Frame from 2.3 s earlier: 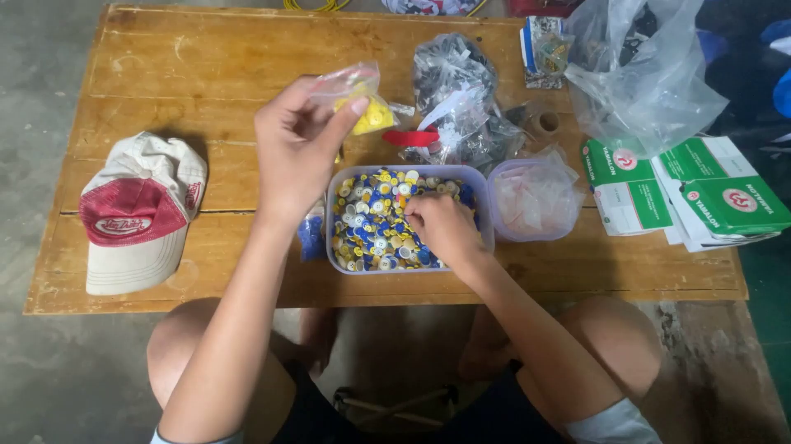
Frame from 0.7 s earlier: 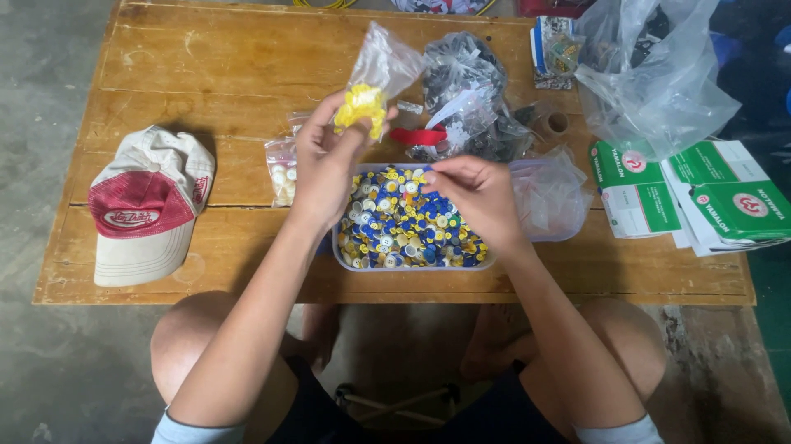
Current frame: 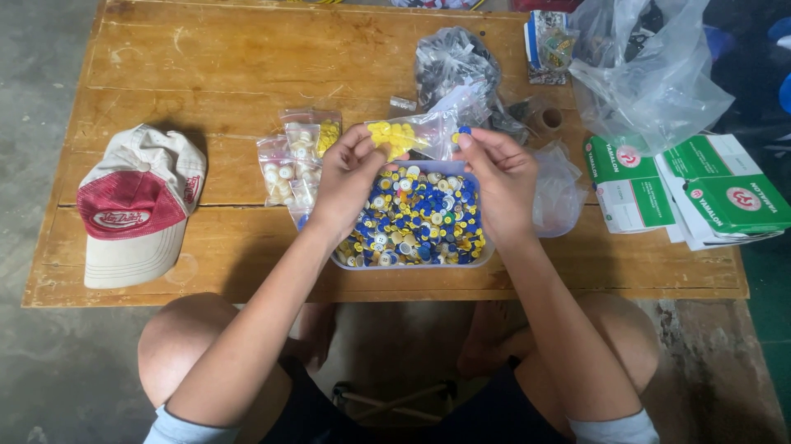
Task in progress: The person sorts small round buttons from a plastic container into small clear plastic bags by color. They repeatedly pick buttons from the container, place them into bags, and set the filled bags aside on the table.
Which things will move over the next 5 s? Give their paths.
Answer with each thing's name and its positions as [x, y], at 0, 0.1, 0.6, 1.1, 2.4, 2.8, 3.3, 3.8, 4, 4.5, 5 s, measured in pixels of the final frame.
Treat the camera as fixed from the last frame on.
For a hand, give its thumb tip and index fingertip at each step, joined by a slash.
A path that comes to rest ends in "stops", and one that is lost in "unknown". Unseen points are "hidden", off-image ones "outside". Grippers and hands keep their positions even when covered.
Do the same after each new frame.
small clear zip bag of yellow buttons: [410, 136] [411, 135] [414, 143] [417, 143] [415, 147] [412, 152] [409, 141] [416, 149] [416, 150] [415, 137] [414, 122]
small blue button: [465, 131] [465, 130] [465, 132] [473, 129] [454, 134] [447, 140] hidden hidden hidden hidden hidden
left hand: [386, 151]/[390, 134] [385, 151]/[388, 137] [397, 163]/[398, 145] [393, 163]/[393, 146] [394, 163]/[395, 150] [397, 162]/[399, 144] [398, 165]/[390, 131] [419, 175]/[412, 153] [432, 174]/[430, 159] [421, 159]/[412, 154] [431, 156]/[424, 140]
right hand: [459, 141]/[465, 130] [459, 141]/[466, 130] [456, 139]/[465, 130] [466, 134]/[474, 128] [451, 142]/[455, 136] [447, 145]/[448, 137] [462, 146]/[459, 147] [423, 165]/[425, 155] [426, 159]/[429, 150] [431, 152]/[428, 149] [436, 142]/[434, 136]

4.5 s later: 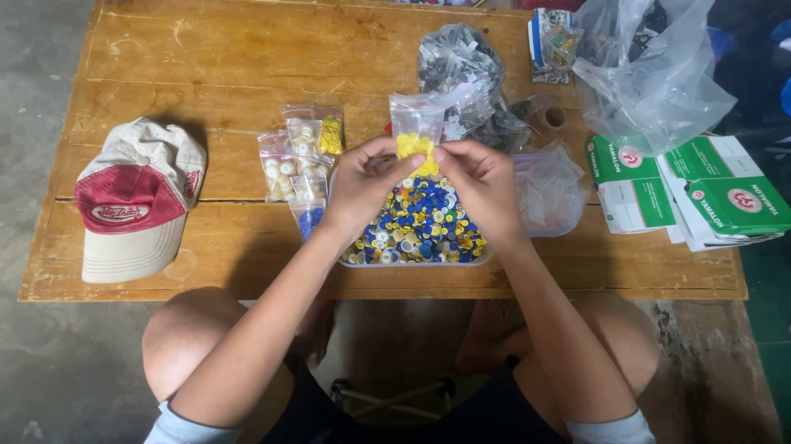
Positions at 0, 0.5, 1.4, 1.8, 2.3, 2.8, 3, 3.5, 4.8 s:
small clear zip bag of yellow buttons: [417, 136] [416, 120] [398, 133] [392, 135] [374, 122] [331, 130] [339, 139] [389, 195] [386, 184]
left hand: [423, 158]/[414, 152] [433, 155]/[427, 138] [402, 170]/[400, 166] [397, 170]/[396, 168] [381, 153]/[383, 144] [346, 161]/[349, 136] [354, 152]/[369, 137] [393, 201]/[392, 201] [410, 190]/[408, 194]
right hand: [433, 150]/[430, 147] [438, 141]/[436, 135] [402, 169]/[403, 164] [394, 176]/[392, 168] [400, 160]/[394, 152] [410, 232]/[404, 221] [432, 218]/[423, 209] [421, 221]/[418, 212] [409, 193]/[410, 187]

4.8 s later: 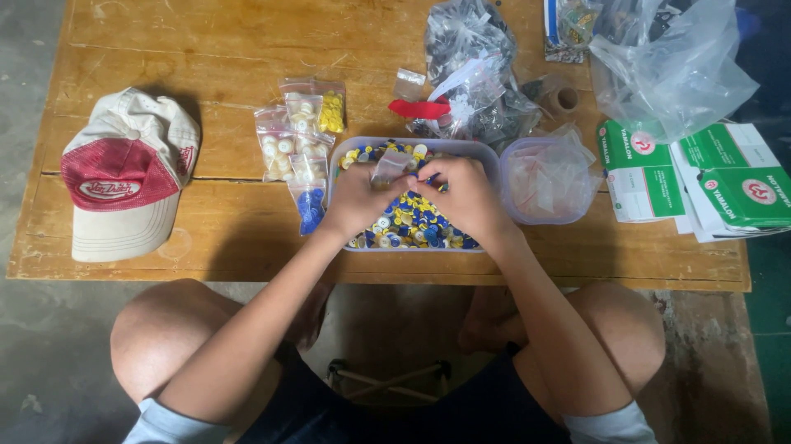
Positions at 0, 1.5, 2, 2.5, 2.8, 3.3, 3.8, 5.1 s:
small clear zip bag of yellow buttons: [388, 170] [389, 180] [385, 174] [378, 155] [380, 149] [376, 149] [377, 149] [398, 180]
small yellow button: hidden hidden [402, 180] [416, 155] [420, 148] [415, 146] [413, 146] hidden
left hand: [413, 177]/[411, 181] [399, 189]/[400, 186] [398, 182]/[401, 183] [402, 163]/[408, 152] [418, 158]/[418, 147] [413, 152]/[415, 147] [405, 149]/[412, 145] [425, 184]/[418, 174]
right hand: [412, 180]/[414, 174] [395, 197]/[398, 187] [402, 185]/[398, 180] [416, 160]/[417, 149] [418, 150]/[417, 140] [411, 155]/[412, 142] [405, 159]/[408, 141] [409, 168]/[397, 157]

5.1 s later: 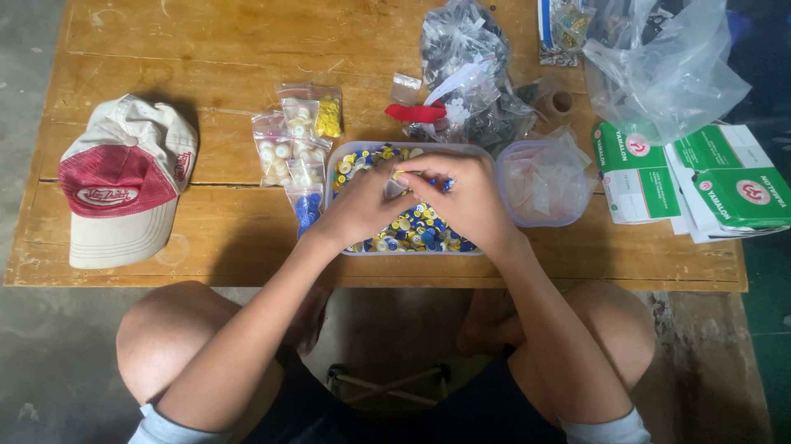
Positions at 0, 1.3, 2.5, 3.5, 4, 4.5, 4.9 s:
small clear zip bag of yellow buttons: [394, 184] [398, 178] [392, 182] [390, 164] [385, 155] [384, 167] [383, 165]
left hand: [421, 188]/[414, 178] [428, 187]/[429, 183] [402, 189]/[385, 184] [402, 157]/[390, 163] [396, 147]/[398, 153] [404, 164]/[395, 163] [402, 171]/[382, 165]
right hand: [405, 172]/[393, 161] [411, 169]/[408, 161] [420, 189]/[429, 184] [415, 188]/[416, 177] [423, 189]/[416, 183] [445, 203]/[442, 189] [422, 187]/[415, 184]

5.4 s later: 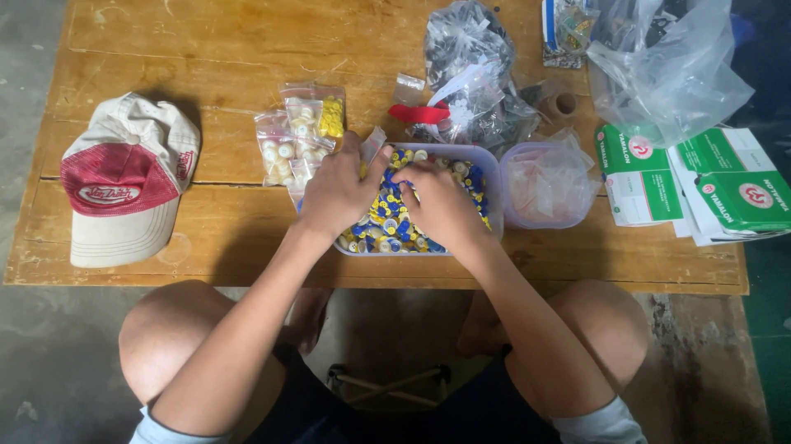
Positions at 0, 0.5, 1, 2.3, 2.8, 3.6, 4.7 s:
small clear zip bag of yellow buttons: [370, 153] [357, 142] [359, 148] [402, 178] [396, 173] [400, 181] [396, 182]
left hand: [387, 149]/[364, 150] [381, 148]/[356, 143] [377, 155]/[352, 152] [411, 184]/[409, 173] [415, 177]/[410, 175] [423, 190]/[440, 175] [413, 190]/[413, 171]
right hand: [404, 184]/[395, 179] [379, 205]/[372, 188] [381, 206]/[378, 205] [419, 155]/[417, 143] [418, 164]/[410, 149] [417, 168]/[398, 164] [420, 179]/[406, 178]

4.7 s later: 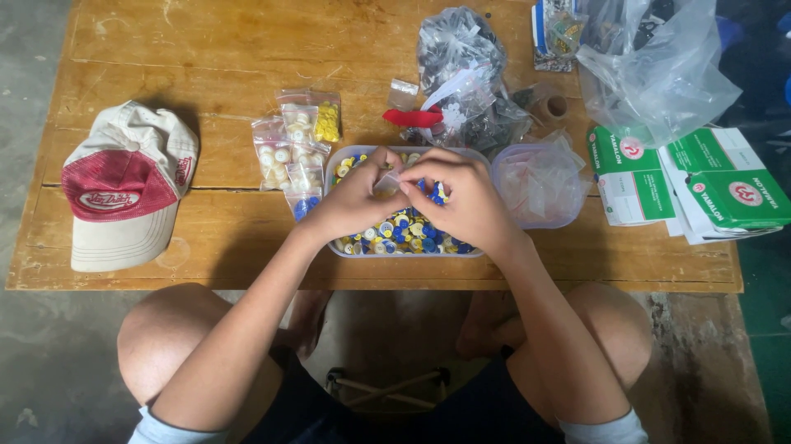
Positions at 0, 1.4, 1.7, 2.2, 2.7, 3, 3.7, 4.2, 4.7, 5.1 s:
small clear zip bag of yellow buttons: [388, 185] [378, 183] [377, 170] [375, 163] [392, 175] [387, 173] [390, 173] [392, 178] [374, 175] [371, 170]
small yellow button: hidden hidden hidden [411, 165] [405, 157] [398, 174] hidden hidden hidden hidden
left hand: [405, 193]/[405, 174] [377, 202]/[372, 190] [393, 187]/[398, 176] [399, 178]/[403, 171] [405, 189]/[393, 176] [409, 184]/[397, 178] [417, 186]/[398, 177] [416, 188]/[411, 181] [395, 193]/[381, 172] [386, 178]/[387, 174]
right hand: [411, 182]/[396, 181] [390, 204]/[390, 194] [401, 178]/[401, 169] [407, 160]/[413, 148] [402, 164]/[406, 152] [403, 165]/[399, 155] [406, 173]/[396, 164] [405, 167]/[397, 163] [419, 191]/[415, 180] [415, 193]/[413, 191]

